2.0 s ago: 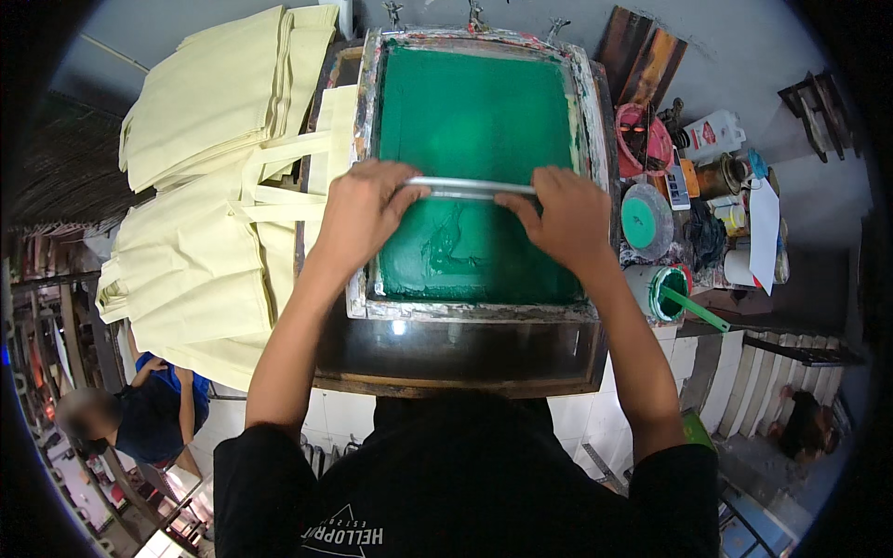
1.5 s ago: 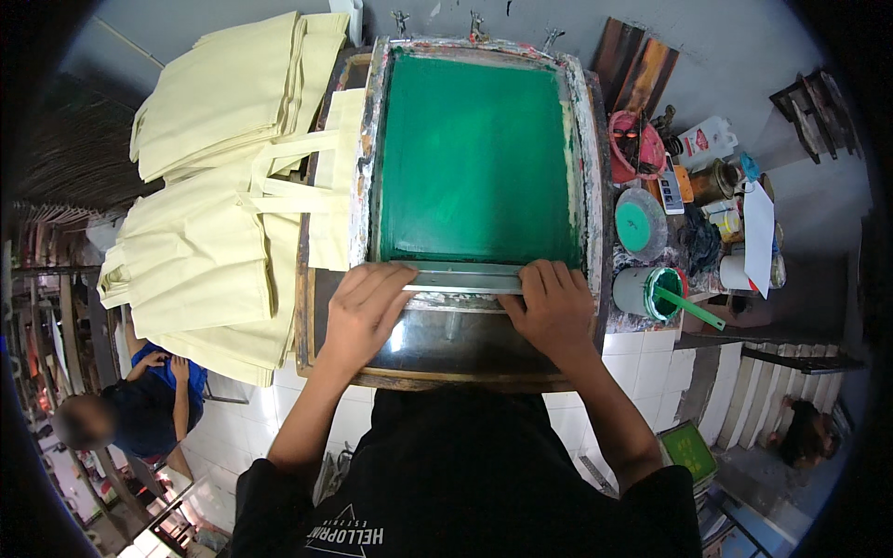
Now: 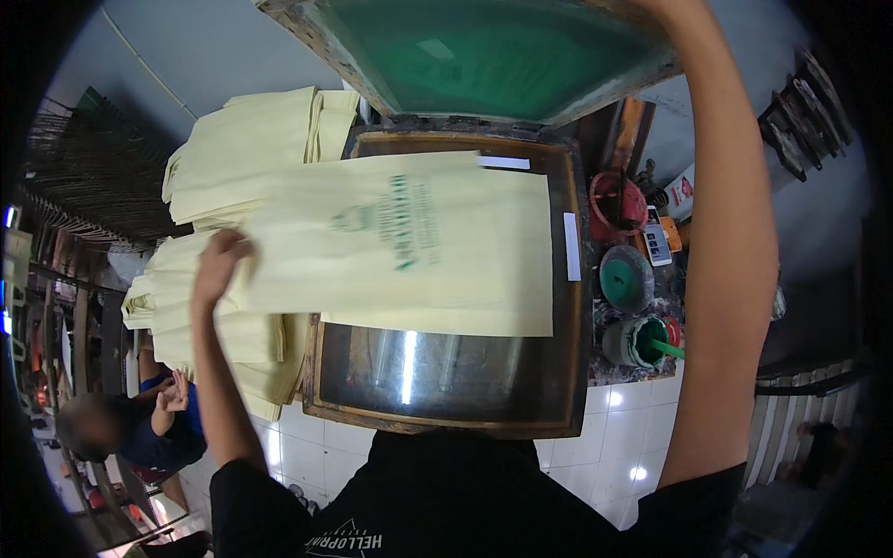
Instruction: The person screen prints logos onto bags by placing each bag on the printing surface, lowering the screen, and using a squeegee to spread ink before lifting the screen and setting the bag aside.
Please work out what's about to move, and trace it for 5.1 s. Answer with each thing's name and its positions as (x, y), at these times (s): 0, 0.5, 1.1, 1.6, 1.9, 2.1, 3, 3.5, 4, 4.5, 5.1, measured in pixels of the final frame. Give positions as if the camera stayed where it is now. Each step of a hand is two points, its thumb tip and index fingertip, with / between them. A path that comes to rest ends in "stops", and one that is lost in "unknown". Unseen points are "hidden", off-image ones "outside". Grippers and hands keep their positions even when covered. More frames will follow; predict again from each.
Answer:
metal squeegee: hidden hidden hidden hidden (476, 65) (445, 274) (439, 250) (451, 138) (450, 174) (444, 280) (443, 334)
green printing screen frame: (481, 53) (467, 55) (458, 61) (460, 60) (451, 136) (456, 230) (456, 237) (456, 237) (456, 237) (456, 237) (455, 230)
cream tote bag: (366, 234) (227, 268) (227, 268) hidden hidden hidden hidden hidden hidden hidden hidden
cream tote bag: (495, 279) (444, 248) (454, 249) (450, 248) (342, 228) stops
left hand: (243, 245)/(244, 245) (493, 234)/(476, 185) (558, 223)/(533, 183) (562, 218)/(532, 174) (494, 232)/(504, 203) (422, 356)/(435, 361) (434, 370)/(439, 385) (431, 369)/(449, 372) (426, 175)/(419, 166) (416, 282)/(408, 273) (393, 358)/(316, 298)
right hand: outside outside outside outside (560, 95)/(578, 91) (505, 298)/(522, 283) (465, 259)/(486, 249) (470, 146)/(497, 135) (462, 187)/(501, 177) (462, 293)/(502, 281) (503, 338)/(505, 321)

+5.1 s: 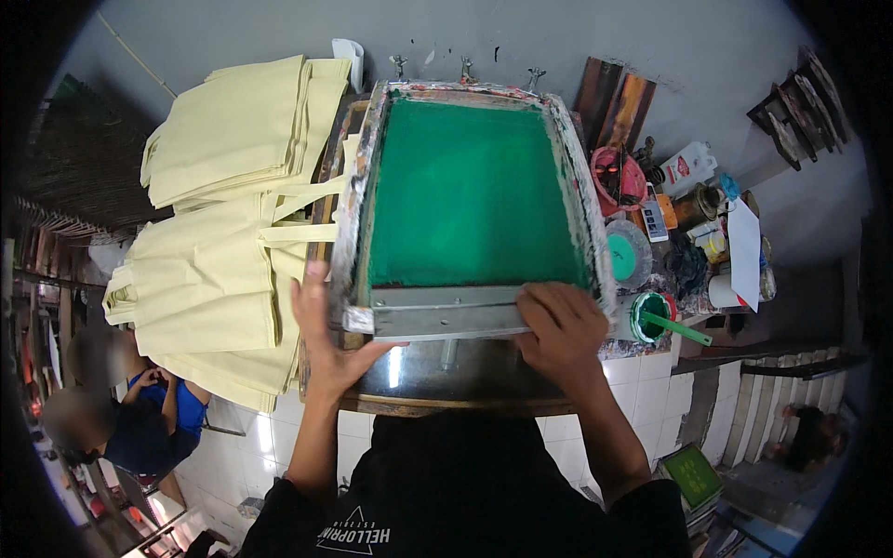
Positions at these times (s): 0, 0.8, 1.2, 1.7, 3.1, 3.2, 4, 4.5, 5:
metal squeegee: (458, 310) (554, 8) outside outside hidden hidden hidden hidden hidden
green printing screen frame: (472, 198) (500, 18) (503, 2) (515, 5) (495, 20) (498, 17) (489, 17) (478, 19) (480, 27)
cream tote bag: (332, 209) (445, 219) (229, 259) (110, 357) hidden hidden hidden hidden hidden
small bunch of cream tote bags: hidden hidden hidden (231, 129) (434, 231) (443, 231) (436, 228) (444, 227) (446, 226)
left hand: (401, 336)/(319, 274) (344, 215)/(327, 210) (132, 282)/(132, 285) (276, 167)/(270, 144) (549, 303)/(552, 287) (551, 278)/(552, 258) (486, 168)/(485, 144) (564, 209)/(544, 159) (569, 211)/(545, 156)
right hand: (520, 313)/(523, 295) outside outside outside outside outside outside stops

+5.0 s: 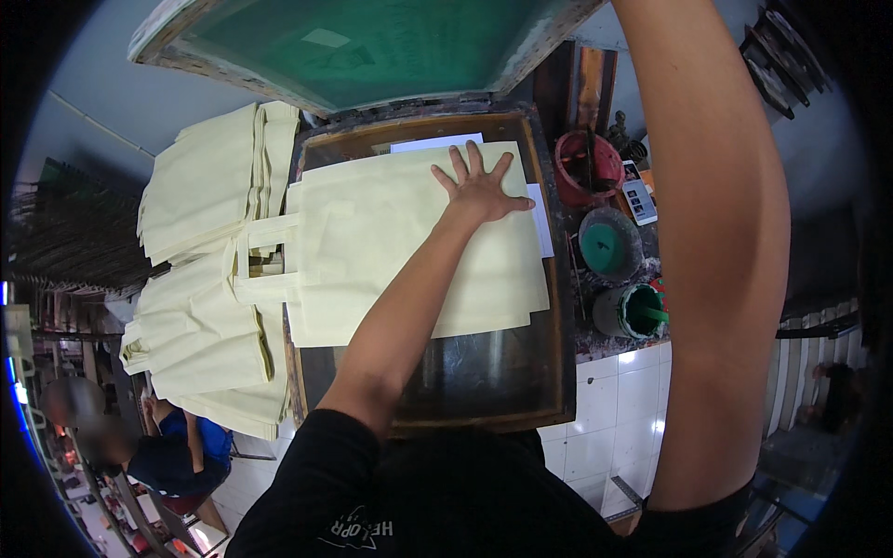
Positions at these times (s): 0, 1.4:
green printing screen frame: (377, 49) (415, 229)
small bunch of cream tote bags: (419, 244) (290, 263)
left hand: (535, 210)/(504, 155) (423, 370)/(431, 378)
right hand: outside (438, 275)/(456, 266)

